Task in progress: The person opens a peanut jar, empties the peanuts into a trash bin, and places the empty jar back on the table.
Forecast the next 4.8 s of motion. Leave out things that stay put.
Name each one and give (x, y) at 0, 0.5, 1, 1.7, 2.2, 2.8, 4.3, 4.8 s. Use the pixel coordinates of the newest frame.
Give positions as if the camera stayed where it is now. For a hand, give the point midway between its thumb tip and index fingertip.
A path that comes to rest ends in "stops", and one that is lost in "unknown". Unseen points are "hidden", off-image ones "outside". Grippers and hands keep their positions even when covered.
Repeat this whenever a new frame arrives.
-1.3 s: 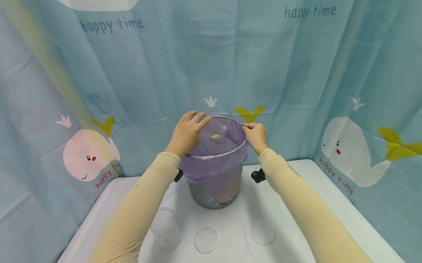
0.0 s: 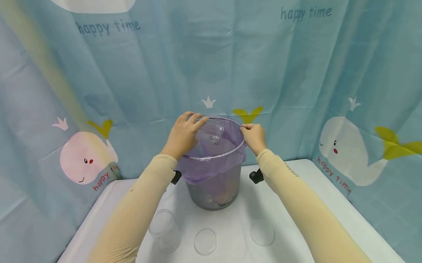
clear plastic jar: (207, 130) (204, 128) (201, 129) (198, 134) (198, 142) (204, 157) (220, 191) (225, 200)
left hand: (196, 125) (193, 125) (190, 127) (186, 133) (185, 142) (190, 157) (208, 193) (214, 204)

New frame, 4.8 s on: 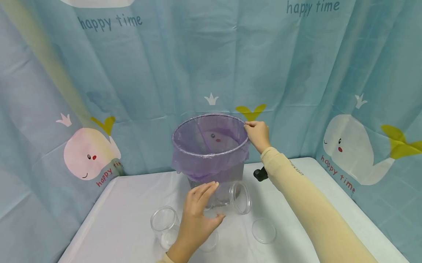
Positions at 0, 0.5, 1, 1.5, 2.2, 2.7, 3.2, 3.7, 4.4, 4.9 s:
clear plastic jar: (228, 198) (231, 207) (232, 210) (233, 215) (235, 219) stops
left hand: (216, 202) (222, 211) (224, 214) (230, 219) (234, 226) stops

